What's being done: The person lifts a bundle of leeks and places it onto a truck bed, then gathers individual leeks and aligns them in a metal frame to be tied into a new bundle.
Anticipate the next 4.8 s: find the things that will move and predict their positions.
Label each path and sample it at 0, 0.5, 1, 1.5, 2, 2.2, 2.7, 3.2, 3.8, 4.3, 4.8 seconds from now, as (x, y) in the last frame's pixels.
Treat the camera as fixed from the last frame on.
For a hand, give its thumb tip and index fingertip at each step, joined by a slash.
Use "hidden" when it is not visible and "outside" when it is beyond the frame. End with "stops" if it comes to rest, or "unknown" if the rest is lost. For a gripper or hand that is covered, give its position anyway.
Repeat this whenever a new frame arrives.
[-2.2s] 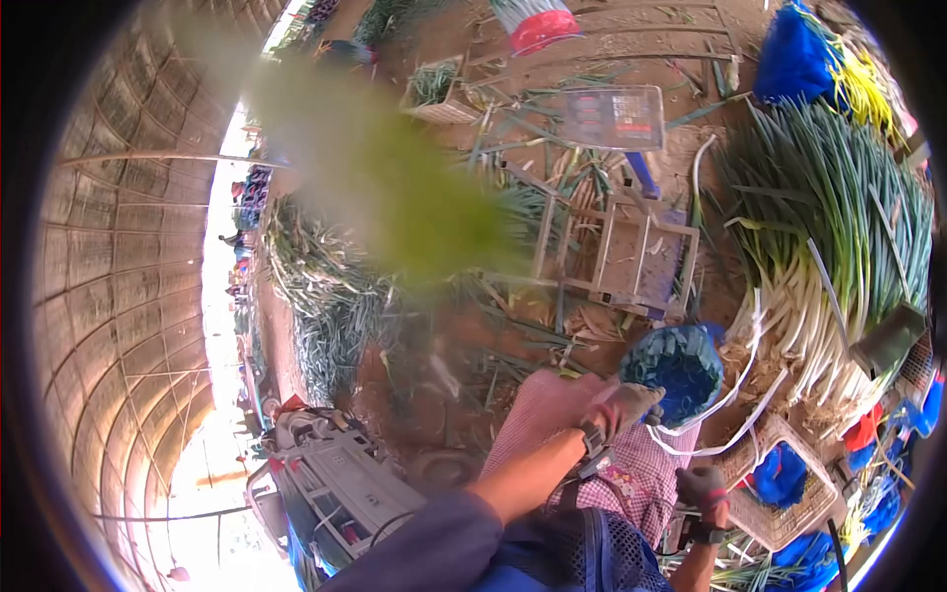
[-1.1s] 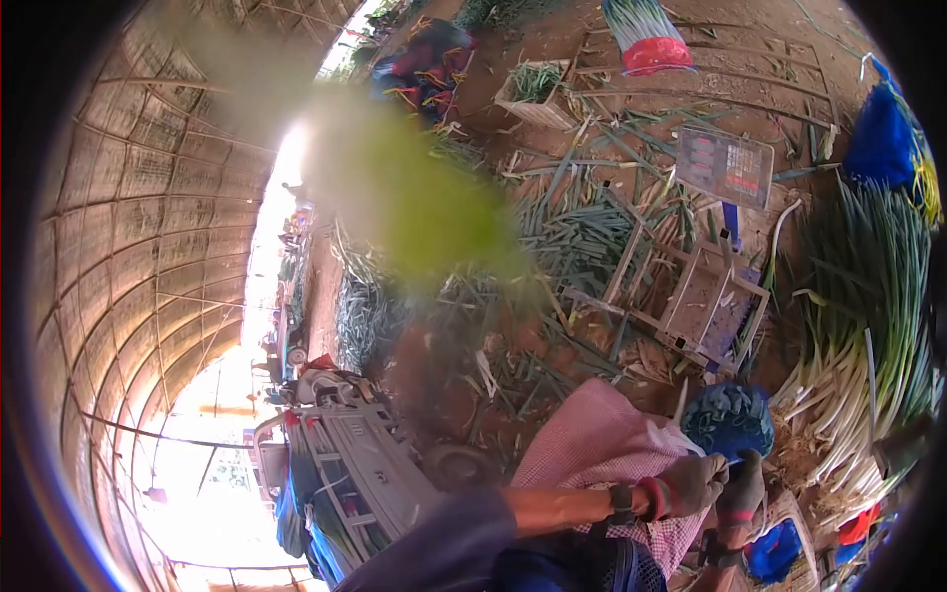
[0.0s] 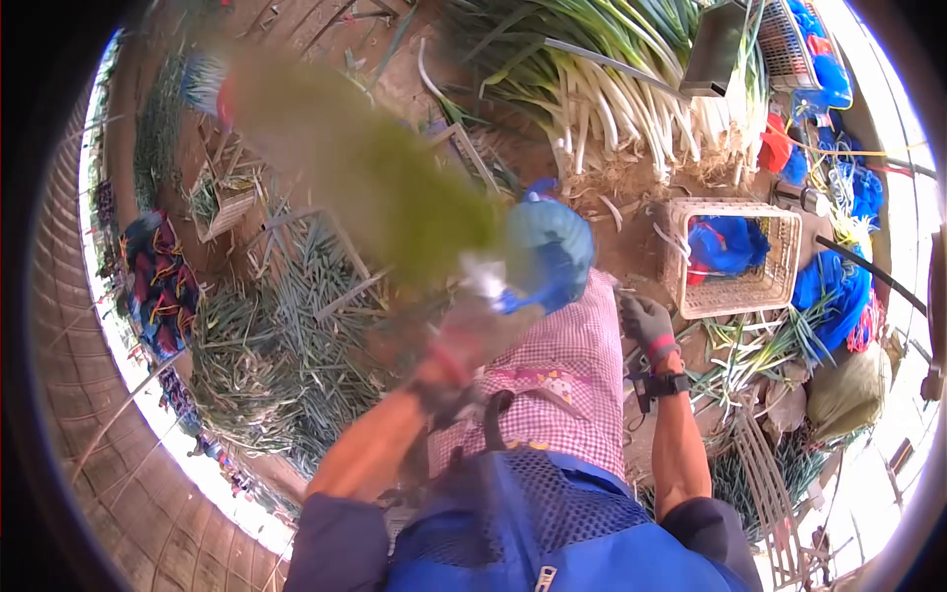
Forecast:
leek bundle in blue and red plastic bag: (545, 258) (309, 474) (360, 458) (386, 474) (397, 492) (404, 522) (410, 577) outside outside outside outside
left hand: (544, 311)/(522, 296) outside (340, 527)/(344, 518) (393, 550)/(396, 546) (422, 561)/(430, 558) (426, 575)/(431, 574) outside outside outside outside outside
right hand: (625, 296)/(620, 304) (474, 174)/(457, 198) (338, 292)/(366, 295) (331, 304)/(349, 293) (310, 378)/(329, 371) (324, 437)/(341, 429) (346, 492)/(362, 486) outside outside outside outside

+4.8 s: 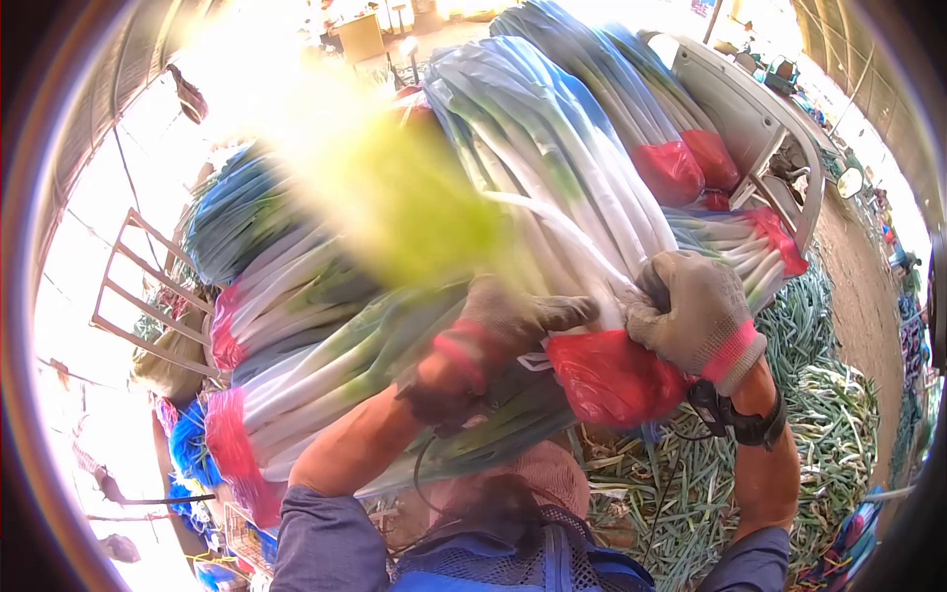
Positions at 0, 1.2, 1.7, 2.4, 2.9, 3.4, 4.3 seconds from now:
leek bundle in blue and red plastic bag: (555, 215) (578, 193) (574, 197) (581, 220) (583, 224) (583, 230) (571, 225)
left hand: (603, 311)/(515, 231) (566, 222)/(534, 211) (531, 221)/(552, 240) (573, 281)/(564, 275) (601, 318)/(586, 286) (598, 313)/(598, 308) (586, 323)/(573, 291)
right hand: (640, 304)/(665, 297) (631, 338)/(625, 315) (639, 330)/(638, 317) (635, 358)/(631, 328) (628, 339)/(639, 328) (637, 344)/(646, 322) (610, 337)/(620, 323)

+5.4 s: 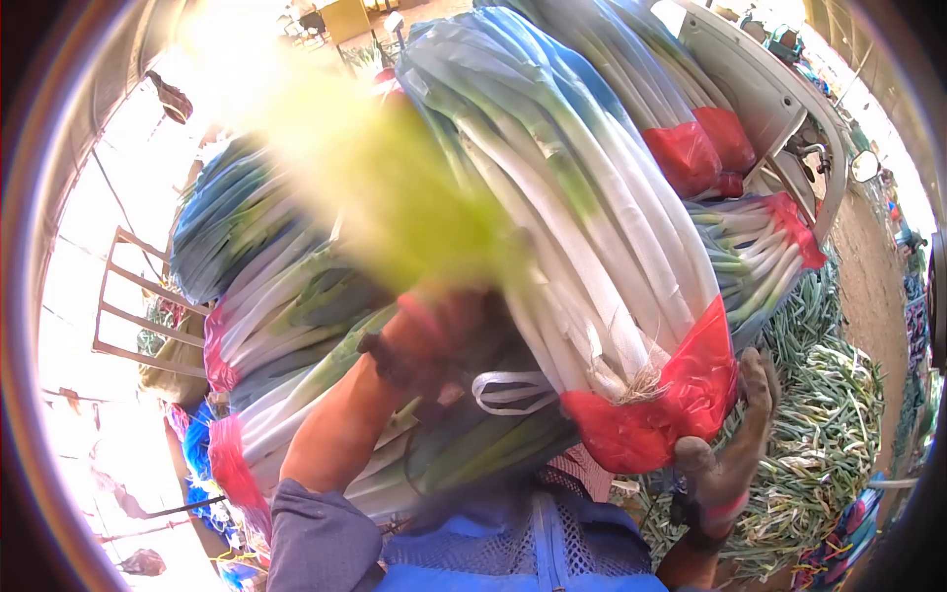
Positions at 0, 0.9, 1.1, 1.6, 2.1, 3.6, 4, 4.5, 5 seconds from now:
leek bundle in blue and red plastic bag: (584, 237) (605, 186) (566, 138) (539, 126) (481, 91) (463, 101) (468, 106) (468, 106) hidden
left hand: (516, 232)/(541, 240) (524, 197)/(539, 204) (512, 146)/(529, 170) (485, 135)/(492, 149) (434, 111)/(431, 114) (269, 461)/(264, 440) outside outside outside
right hand: (669, 448)/(755, 360) (717, 381)/(771, 304) (674, 298)/(721, 224) (640, 260)/(690, 190) (517, 207)/(579, 147) (514, 154)/(557, 105) (493, 472)/(491, 454) (508, 554)/(516, 543) (432, 578)/(438, 579)

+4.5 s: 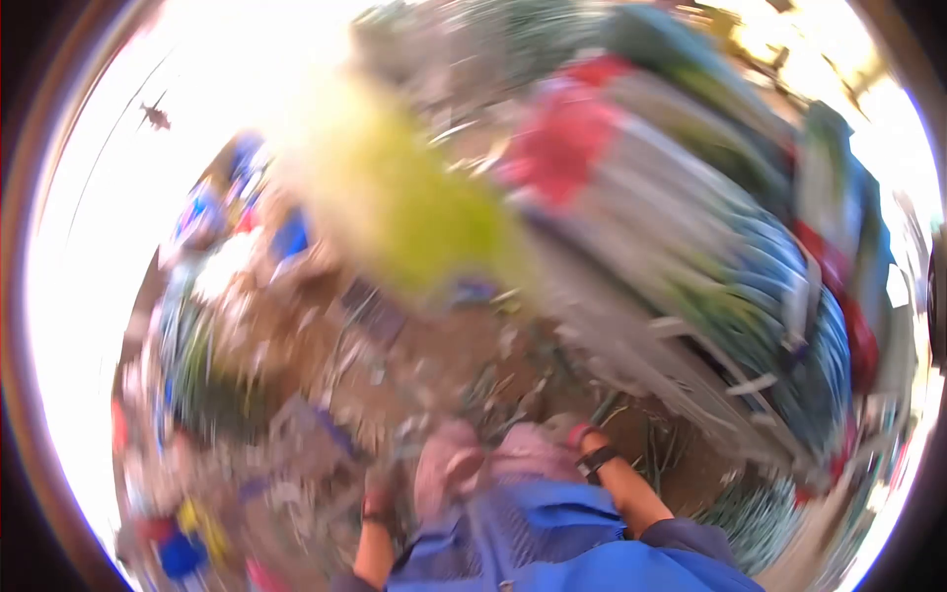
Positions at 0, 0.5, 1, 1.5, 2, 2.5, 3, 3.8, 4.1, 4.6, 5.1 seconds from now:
metal end plate with two rods: hidden hidden (183, 301) (183, 301) (183, 301) (185, 304) (186, 328) (204, 390) (211, 388) (217, 390) hidden
left hand: (400, 472)/(402, 466) (369, 526)/(373, 529) (312, 502)/(312, 501) (276, 469)/(279, 468) (253, 454)/(260, 460) (269, 448)/(281, 457) (267, 451)/(277, 455) (260, 454)/(272, 456) (266, 454)/(278, 456) (278, 454)/(288, 458) (264, 454)/(274, 454)
right hand: (539, 433)/(545, 432) (457, 384)/(461, 390) (350, 358)/(353, 361) (250, 315)/(256, 317) (212, 299)/(218, 298) (193, 298)/(198, 294) (192, 314)/(196, 315) (205, 374)/(207, 372) (212, 370)/(214, 369) (218, 376)/(221, 376) (239, 399)/(242, 395)

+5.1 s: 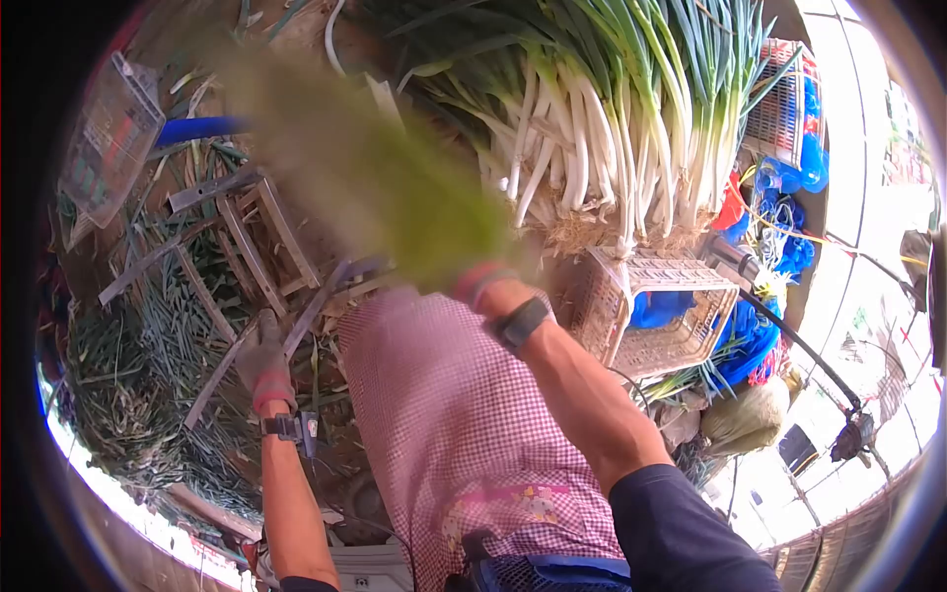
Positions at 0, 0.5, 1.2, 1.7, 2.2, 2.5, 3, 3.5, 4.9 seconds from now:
single leek: hidden hidden hidden (615, 150) (610, 147) (646, 176) (686, 210) (732, 471) hidden
handful of leeks: hidden hidden hidden (711, 134) (723, 143) (755, 162) (760, 233) (817, 476) (256, 269)
left hand: (266, 315)/(273, 321) (267, 310)/(277, 321) (570, 293)/(554, 288) (653, 212)/(636, 206) (658, 234)/(633, 225) (687, 246)/(668, 229) (728, 327)/(715, 318) (688, 321)/(754, 278) (262, 317)/(273, 314)
right hand: (421, 249)/(432, 244) (536, 269)/(542, 263) (665, 211)/(666, 217) (695, 177)/(713, 172) (715, 188)/(714, 187) (734, 238)/(727, 221) (709, 366)/(700, 329) outside/(733, 523) (362, 173)/(366, 160)

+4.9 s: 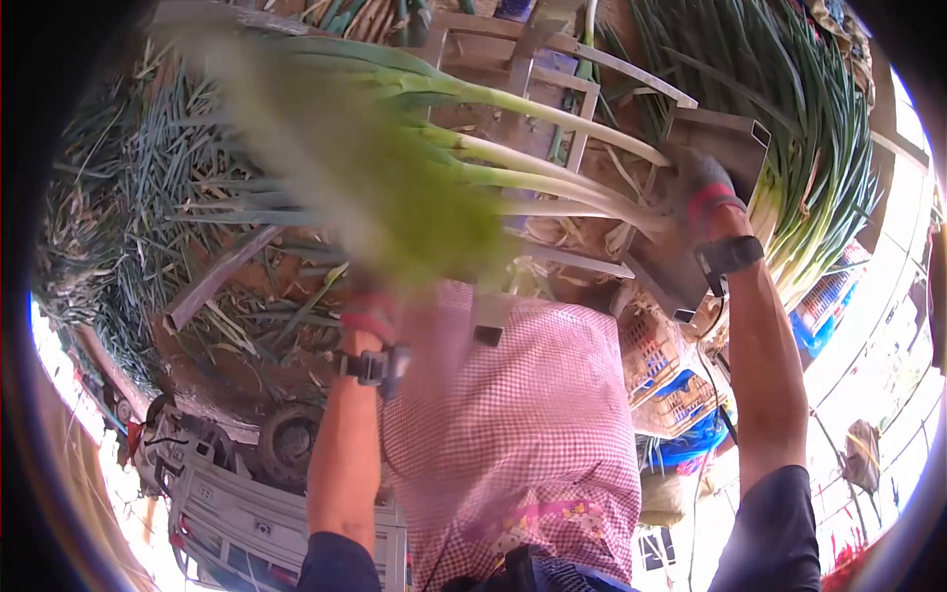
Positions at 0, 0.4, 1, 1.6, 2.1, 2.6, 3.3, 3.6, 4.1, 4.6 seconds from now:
handful of leeks: (466, 155) (484, 168) (519, 200) (523, 186) (529, 175) (600, 212) (615, 227) stops
small bunch of leeks: hidden hidden hidden hidden hidden (814, 282) (770, 274) (801, 295) (782, 291) (792, 315)
single leek: hidden hidden hidden hidden hidden hidden (778, 280) (797, 290) (795, 293) (789, 304)
left hand: (418, 219)/(418, 220) (472, 153)/(465, 130) (465, 190)/(450, 170) (473, 180)/(464, 153) (494, 141)/(474, 128) (447, 179)/(430, 147) (676, 363)/(658, 355) (764, 338)/(750, 326) (734, 305)/(725, 296) (767, 253)/(737, 257)
right hand: (662, 171)/(661, 159) (588, 219)/(590, 197) (598, 219)/(594, 205) (604, 189)/(605, 181) (584, 179)/(573, 173) (750, 298)/(753, 283) (739, 342)/(739, 337) (759, 383)/(745, 374) (755, 398)/(733, 390) (756, 416)/(729, 413)

